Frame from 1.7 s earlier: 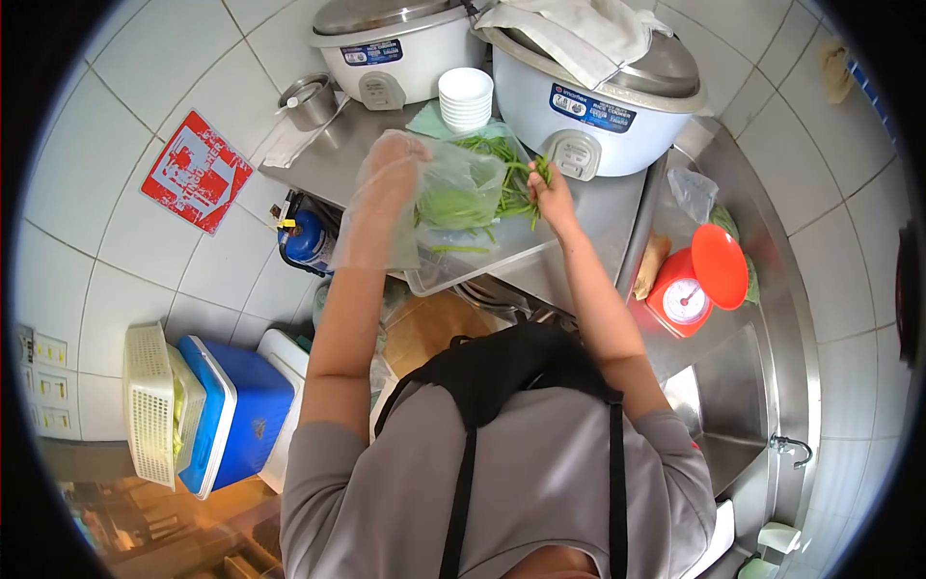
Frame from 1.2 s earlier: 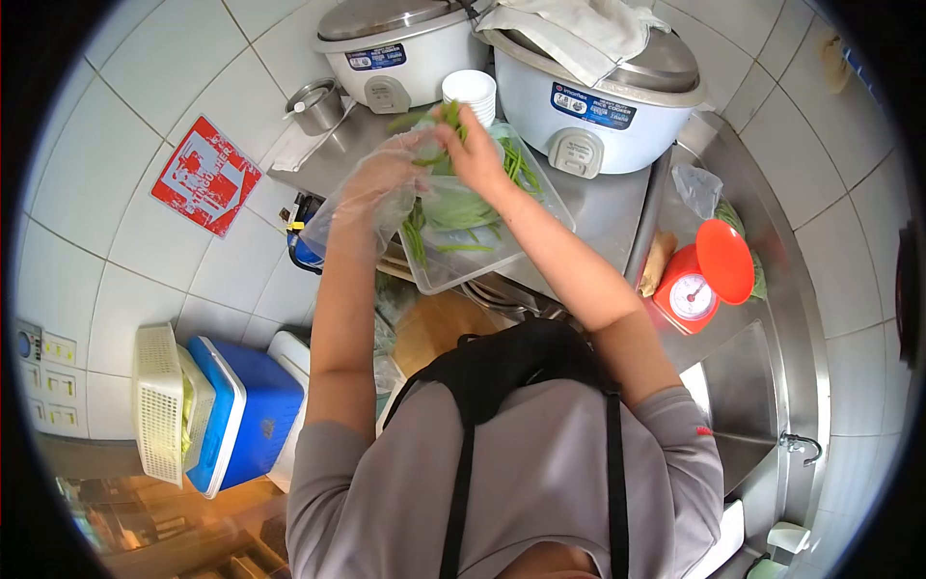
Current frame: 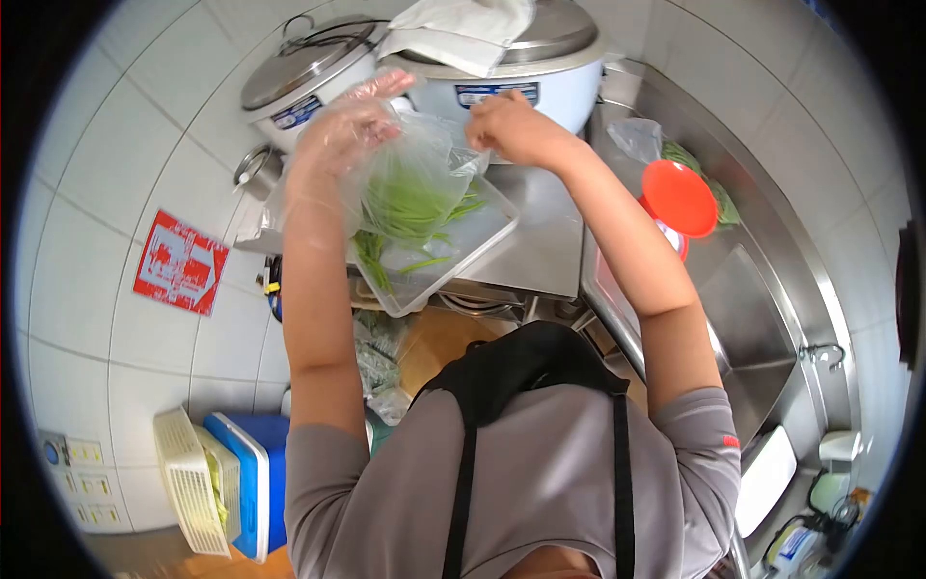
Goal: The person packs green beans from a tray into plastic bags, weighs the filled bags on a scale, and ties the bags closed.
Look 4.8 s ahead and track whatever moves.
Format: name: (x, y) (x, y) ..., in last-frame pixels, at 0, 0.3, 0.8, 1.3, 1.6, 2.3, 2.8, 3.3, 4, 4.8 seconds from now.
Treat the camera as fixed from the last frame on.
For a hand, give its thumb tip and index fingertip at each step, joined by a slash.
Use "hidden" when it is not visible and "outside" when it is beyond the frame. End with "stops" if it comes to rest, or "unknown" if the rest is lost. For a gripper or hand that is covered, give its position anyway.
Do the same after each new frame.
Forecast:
clear plastic bag of green beans: (414, 185) (561, 139) (706, 151) (677, 209) (682, 215) (682, 213) (704, 144) (608, 196) (570, 216) (577, 202)
left hand: (383, 116)/(400, 80) (550, 36)/(555, 1) (685, 101)/(681, 64) (659, 178)/(661, 154) (661, 199)/(658, 188) (658, 211)/(648, 195) (671, 76)/(652, 69) (581, 153)/(570, 154) (557, 167)/(553, 163) (461, 188)/(443, 173)
right hand: (485, 151)/(484, 140) (619, 107)/(620, 109) (735, 143)/(738, 140) (695, 207)/(697, 198) (692, 228)/(695, 212) (692, 245)/(696, 212) (749, 113)/(750, 110) (633, 151)/(638, 150) (549, 187)/(554, 140) (565, 171)/(567, 168)

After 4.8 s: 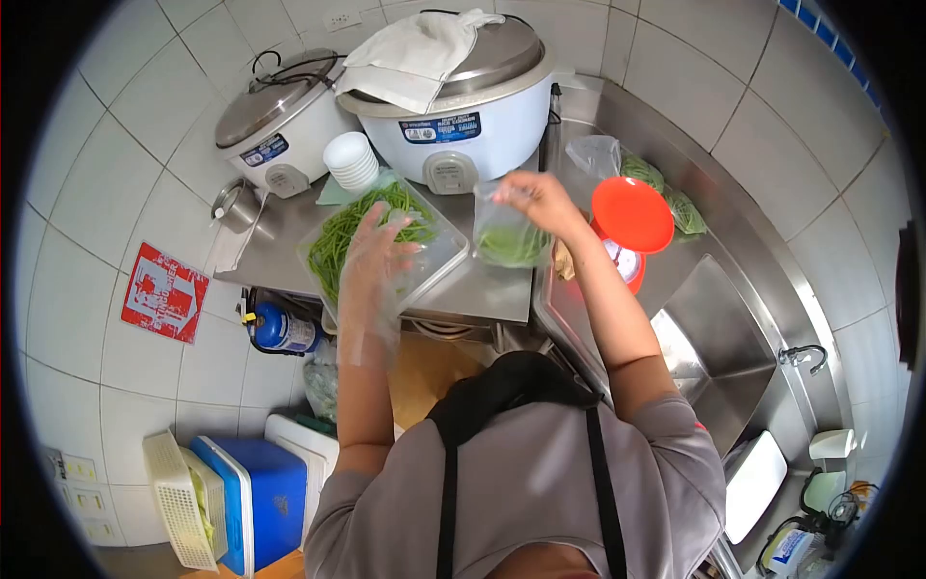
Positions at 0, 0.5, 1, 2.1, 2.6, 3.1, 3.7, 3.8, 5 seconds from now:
clear plastic bag of green beans: (509, 232) (502, 259) (515, 282) (542, 302) (546, 216) (606, 318) (653, 371) (640, 369) (580, 366)
left hand: (390, 229)/(381, 213) (403, 241)/(394, 212) (531, 258)/(532, 246) (560, 289)/(558, 273) (530, 200)/(525, 213) (621, 272)/(612, 265) (646, 343)/(657, 318) (639, 333)/(650, 308) (578, 308)/(572, 302)
right hand: (495, 202)/(498, 198) (490, 234)/(485, 227) (478, 220)/(477, 220) (600, 274)/(602, 282) (517, 225)/(516, 227) (630, 267)/(619, 297) (658, 344)/(662, 320) (644, 339)/(649, 317) (582, 327)/(596, 308)

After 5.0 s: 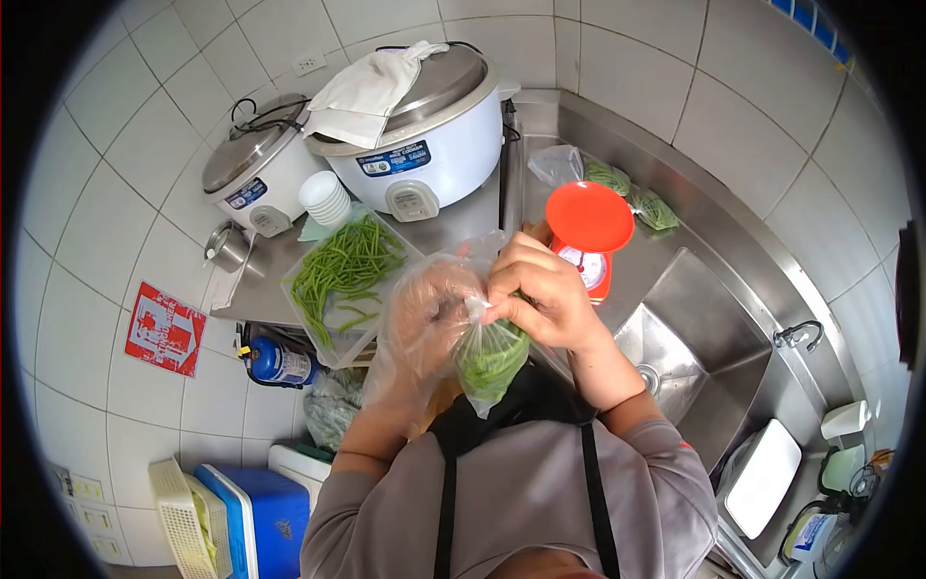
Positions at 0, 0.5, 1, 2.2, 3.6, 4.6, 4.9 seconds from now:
clear plastic bag of green beans: (489, 358) (495, 344) (481, 302) (477, 292) (478, 291) (647, 317) (645, 211)
left hand: (483, 303)/(476, 297) (471, 293)/(469, 289) (468, 272)/(467, 267) (468, 270)/(465, 264) (460, 271)/(458, 274) (572, 300)/(581, 309) (478, 218)/(506, 196)
right hand: (485, 320)/(495, 300) (485, 300)/(494, 289) (475, 268)/(481, 263) (478, 273)/(475, 268) (466, 282)/(467, 276) (652, 287)/(654, 285) (643, 213)/(646, 211)

